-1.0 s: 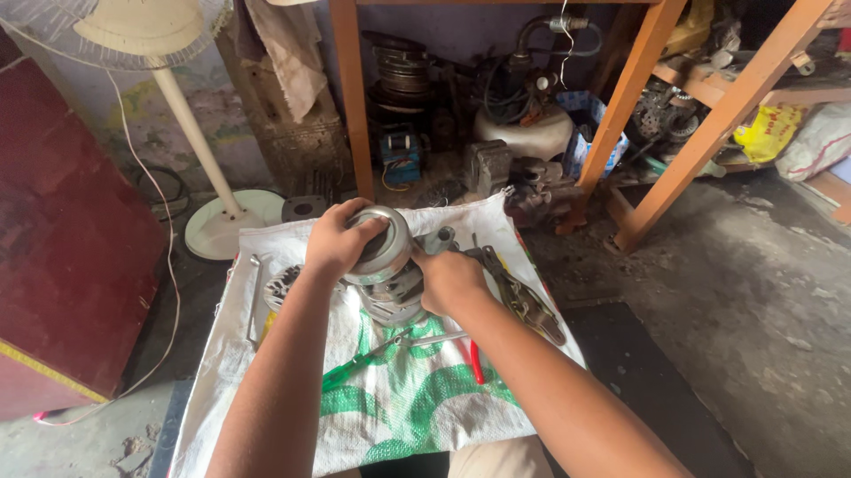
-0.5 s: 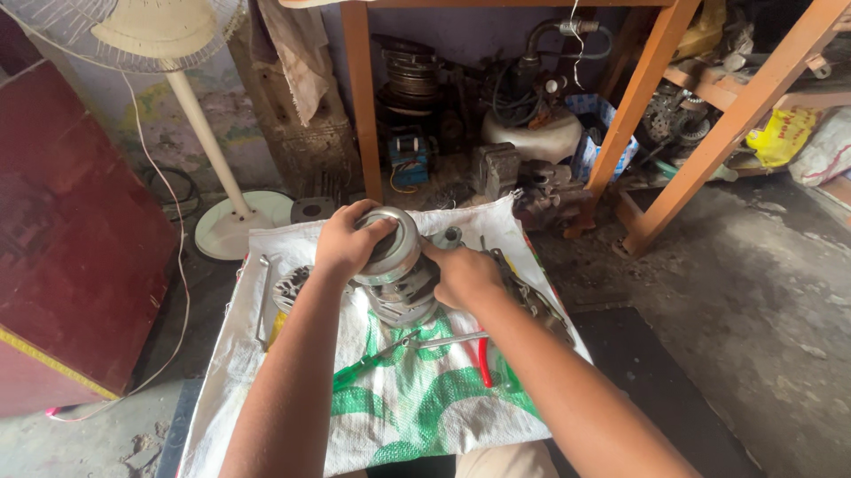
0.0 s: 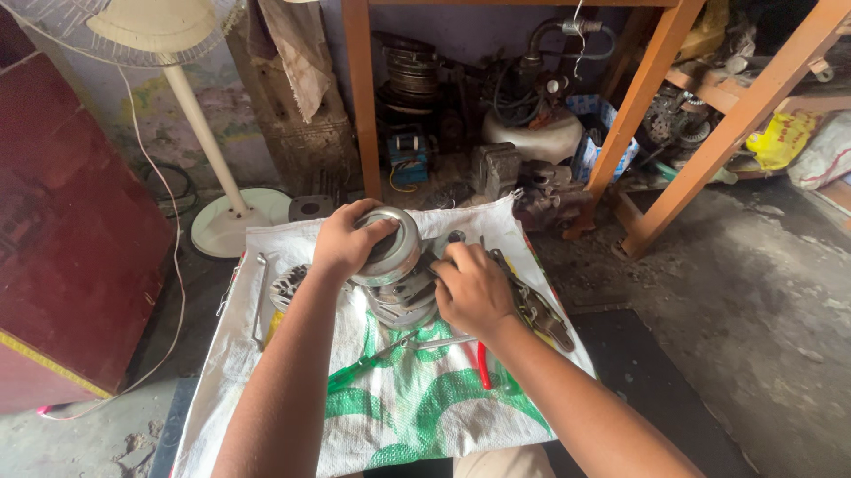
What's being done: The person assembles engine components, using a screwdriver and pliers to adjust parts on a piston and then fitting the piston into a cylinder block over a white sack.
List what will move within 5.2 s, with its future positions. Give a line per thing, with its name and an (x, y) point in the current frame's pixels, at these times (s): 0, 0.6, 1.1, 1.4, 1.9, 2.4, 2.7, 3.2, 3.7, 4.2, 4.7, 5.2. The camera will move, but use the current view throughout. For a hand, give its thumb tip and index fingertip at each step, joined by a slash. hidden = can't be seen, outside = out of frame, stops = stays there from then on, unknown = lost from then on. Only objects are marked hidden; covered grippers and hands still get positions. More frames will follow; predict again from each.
dark metal puller tool: (425, 276) hidden hidden hidden hidden hidden hidden hidden (437, 256) (430, 250) hidden hidden
right hand: (438, 283)/(434, 265) (430, 294)/(429, 268) (437, 297)/(424, 249) (437, 304)/(422, 248) (439, 288)/(429, 260) (446, 285)/(429, 254) (434, 280)/(428, 258) (441, 291)/(428, 248) (457, 324)/(443, 261) (451, 305)/(440, 238) (435, 284)/(428, 227) (447, 297)/(427, 243)

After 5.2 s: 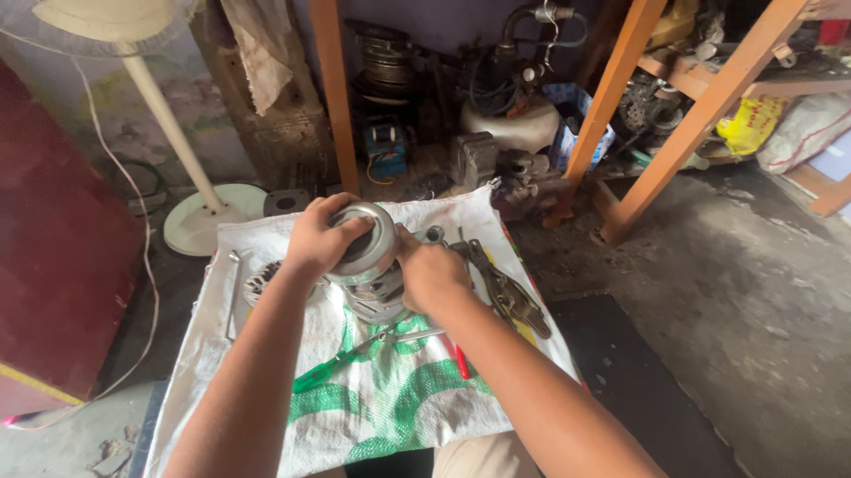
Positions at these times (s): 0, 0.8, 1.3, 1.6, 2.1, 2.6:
dark metal puller tool: hidden (411, 264) (416, 253) (417, 254) (426, 252) (417, 249)
right hand: (420, 286)/(398, 233) (436, 307)/(422, 252) (430, 301)/(417, 243) (436, 287)/(418, 240) (439, 263)/(442, 250) (438, 254)/(429, 237)

